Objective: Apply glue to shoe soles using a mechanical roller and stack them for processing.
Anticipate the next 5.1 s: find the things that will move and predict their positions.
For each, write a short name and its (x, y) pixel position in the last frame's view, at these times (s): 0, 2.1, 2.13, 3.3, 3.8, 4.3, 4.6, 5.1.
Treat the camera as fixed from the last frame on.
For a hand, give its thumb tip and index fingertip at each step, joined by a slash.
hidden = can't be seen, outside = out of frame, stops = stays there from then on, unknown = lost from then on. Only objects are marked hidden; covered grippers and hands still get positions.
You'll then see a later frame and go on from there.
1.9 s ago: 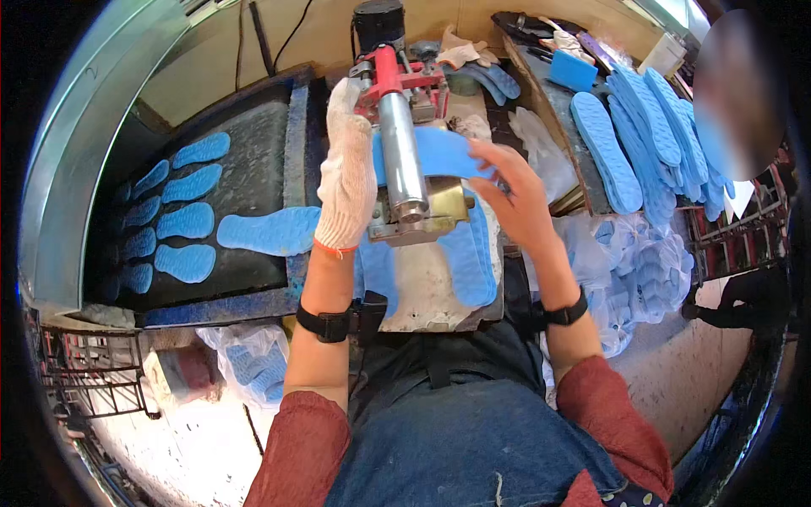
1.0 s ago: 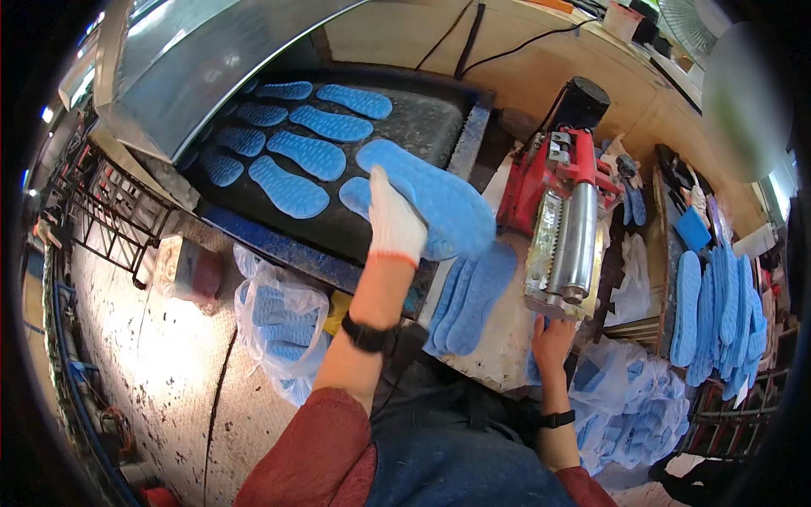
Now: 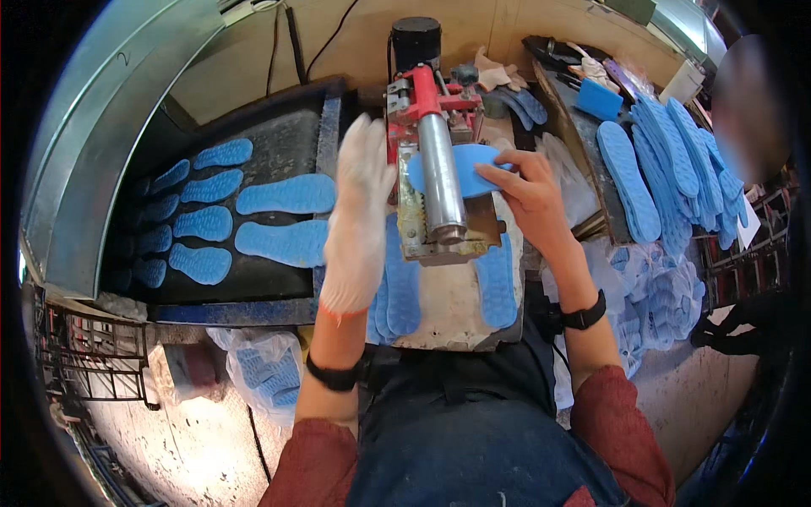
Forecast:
blue shoe sole: (461, 170) (319, 143) stops
blue shoe sole: hidden (453, 158) (438, 159) (269, 104) (316, 107) stops
blue shoe sole: hidden (492, 263) (492, 263) (492, 263) (489, 293) (496, 267) (474, 261) (476, 264)
blue shoe sole: hidden (385, 273) (385, 273) (385, 273) (394, 264) (430, 289) (401, 297) (426, 284)
left hand: (346, 159)/(363, 120) (368, 142)/(364, 119) (357, 152)/(359, 130) (274, 102)/(286, 104) (412, 251)/(379, 224) (412, 259)/(403, 244) (378, 255)/(373, 238) (397, 238)/(388, 227)
right hand: (505, 189)/(485, 165) (523, 206)/(525, 190) (511, 216)/(513, 199) (478, 263)/(480, 245) (490, 258)/(507, 231) (476, 245)/(497, 226) (447, 245)/(466, 225) (467, 243)/(483, 221)

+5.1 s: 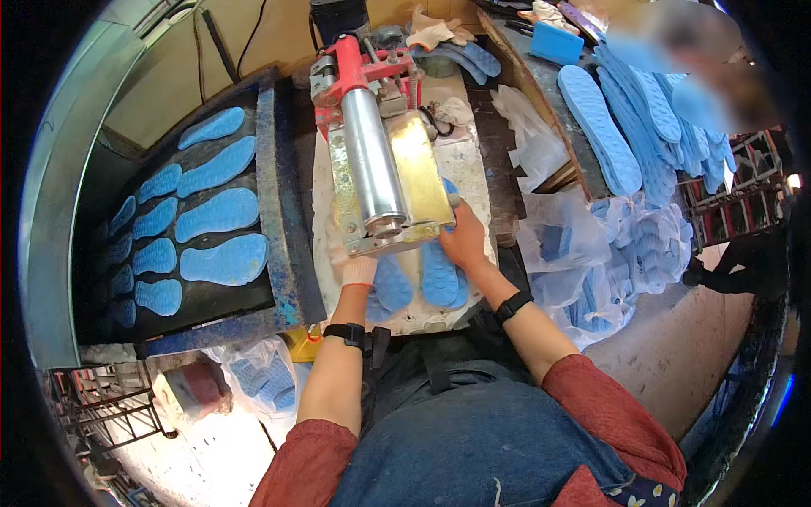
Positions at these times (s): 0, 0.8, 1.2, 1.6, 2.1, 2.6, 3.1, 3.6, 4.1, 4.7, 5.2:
blue shoe sole: (440, 253) (469, 300) (479, 303) (492, 289) (460, 305) (480, 305) (476, 296) (506, 313) (525, 315) (499, 311) (487, 317)
left hand: (360, 227)/(350, 215) (366, 232)/(354, 227) (361, 233)/(348, 230) (366, 231)/(352, 228) (354, 241)/(339, 229) (431, 281)/(435, 266) (429, 285)/(432, 263) (428, 281)/(431, 261) (412, 270)/(431, 268) (421, 282)/(426, 284) (454, 296)/(456, 288)
right hand: (432, 223)/(447, 196) (450, 272)/(432, 231) (460, 278)/(435, 234) (470, 277)/(438, 238) (465, 277)/(444, 241) (458, 273)/(434, 233) (464, 250)/(435, 232) (434, 238)/(423, 233) (438, 206)/(429, 208) (437, 227)/(431, 233) (484, 251)/(464, 246)

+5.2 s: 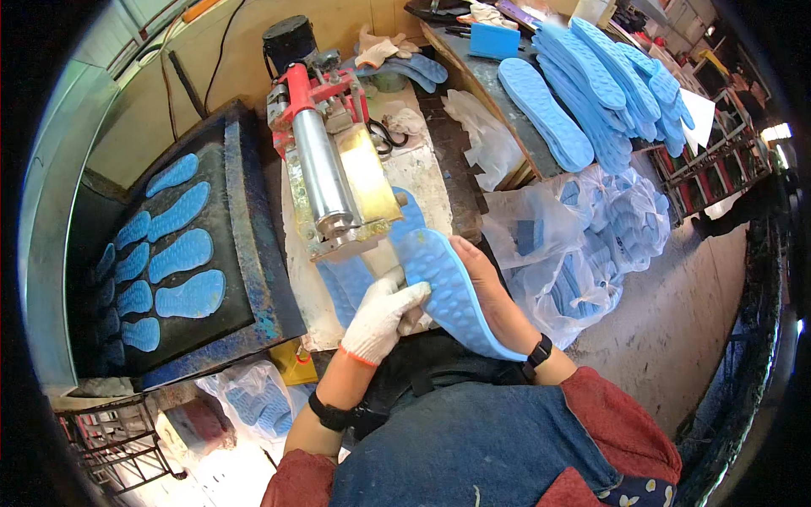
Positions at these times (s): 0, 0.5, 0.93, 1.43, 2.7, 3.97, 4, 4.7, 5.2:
blue shoe sole: (451, 292) (466, 269) (454, 224) (403, 252) (394, 247) (398, 243) (396, 243) (431, 193) (363, 155)
left hand: (427, 289)/(429, 282) (431, 272)/(422, 256) (244, 278)/(252, 269) (250, 280)/(227, 262) (281, 347)/(249, 301) (263, 249)/(251, 241) (261, 249)/(243, 236) (257, 253)/(240, 241) (257, 179)/(257, 138)
right hand: (452, 243)/(433, 242) (469, 261)/(465, 231) (455, 202)/(455, 185) (391, 238)/(403, 217) (390, 231)/(401, 220) (387, 230)/(397, 214) (385, 231)/(396, 215) (437, 193)/(439, 172) (461, 156)/(459, 130)

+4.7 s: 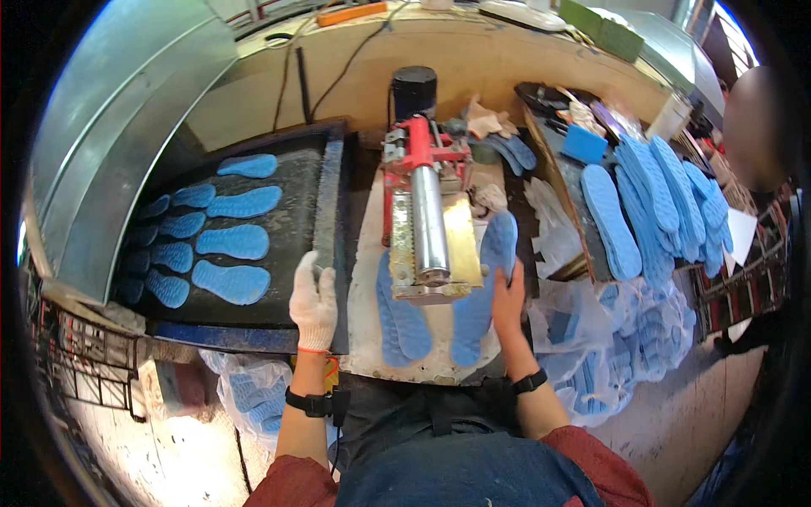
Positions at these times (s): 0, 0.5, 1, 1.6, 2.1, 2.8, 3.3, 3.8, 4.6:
blue shoe sole: (492, 269) (457, 226) (391, 290) (318, 259) (310, 267) (310, 267) (310, 267) (320, 266) hidden
blue shoe sole: (409, 319) (409, 319) (431, 323) (457, 328) (444, 219) (380, 338) (308, 222) stops
blue shoe sole: (468, 327) (468, 327) (468, 327) (468, 327) (468, 327) (470, 352) (466, 348) (468, 347) (477, 220)
left hand: (327, 272)/(316, 255) (372, 217)/(372, 177) (358, 274)/(384, 260) (301, 254)/(304, 250) (367, 199)/(364, 155) (349, 299)/(388, 291) (277, 218)/(296, 210) (325, 248)/(311, 232) (310, 250)/(322, 214)
right hand: (497, 271)/(505, 253) (533, 249)/(538, 226) (442, 300)/(439, 285) (463, 297)/(460, 286) (492, 233)/(471, 211) (463, 307)/(469, 290) (459, 307)/(467, 290) (462, 306)/(471, 289) (502, 245)/(497, 235)

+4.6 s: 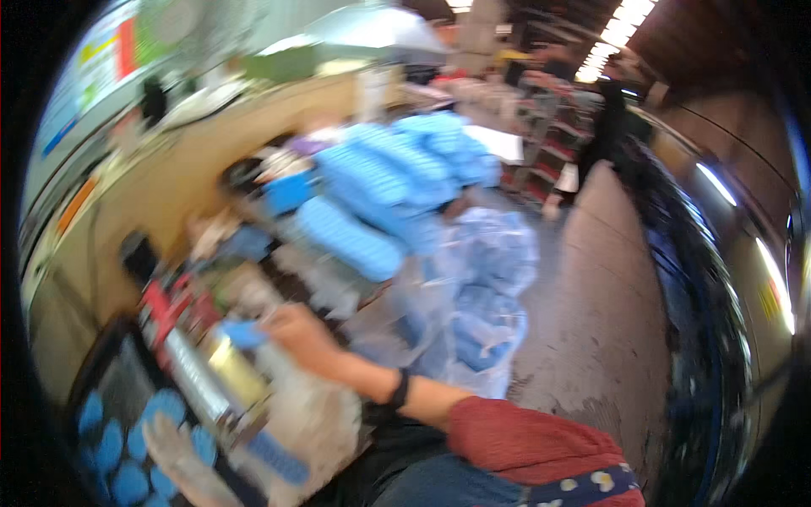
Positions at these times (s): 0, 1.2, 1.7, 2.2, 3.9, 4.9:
blue shoe sole: (241, 335) (202, 453) (127, 385) (126, 398) stops
blue shoe sole: (278, 458) (278, 458) (256, 438) (269, 434) (119, 363) (113, 375)
left hand: (157, 458)/(146, 421) (165, 466)/(177, 441) (103, 402)/(108, 390) (211, 418)/(188, 396) (90, 371)/(101, 360) (208, 442)/(202, 436)
right hand: (276, 337)/(266, 333) (276, 432)/(276, 414) (276, 446)/(270, 429) (274, 421)/(269, 411) (316, 385)/(310, 373) (304, 375)/(307, 372)

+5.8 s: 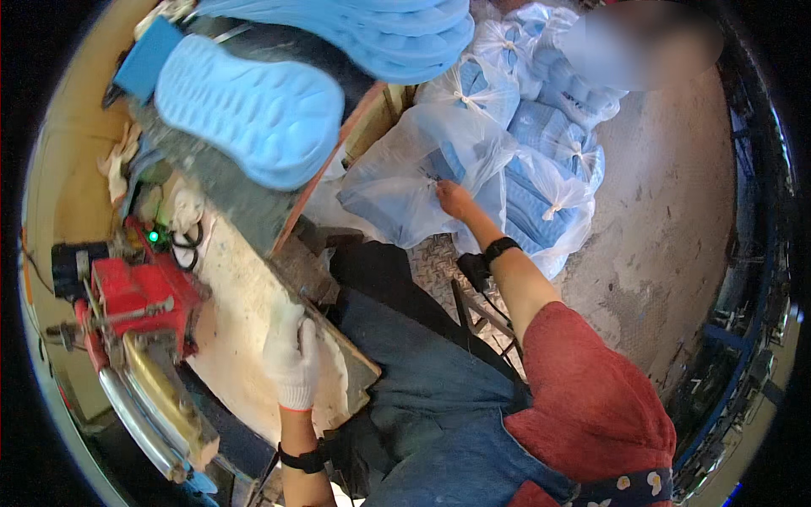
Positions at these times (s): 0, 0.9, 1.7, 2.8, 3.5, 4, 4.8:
stack of blue shoe soles: (412, 188) (450, 179) (428, 156) (270, 378) (249, 368) (243, 375) (271, 313)
open clear plastic bag: (424, 171) (443, 166) (418, 182) (418, 182) (418, 182) (418, 182) (442, 164)
left hand: (299, 328)/(295, 315) (284, 339)/(286, 329) (295, 324)/(292, 312) (242, 368)/(235, 341) (256, 368)/(223, 349) (256, 366)/(229, 348) (400, 338)/(386, 289)
right hand: (430, 192)/(434, 188) (369, 220)/(369, 204) (400, 171)/(388, 156) (294, 328)/(287, 295) (299, 308)/(273, 299) (274, 321)/(250, 305) (446, 176)/(445, 173)

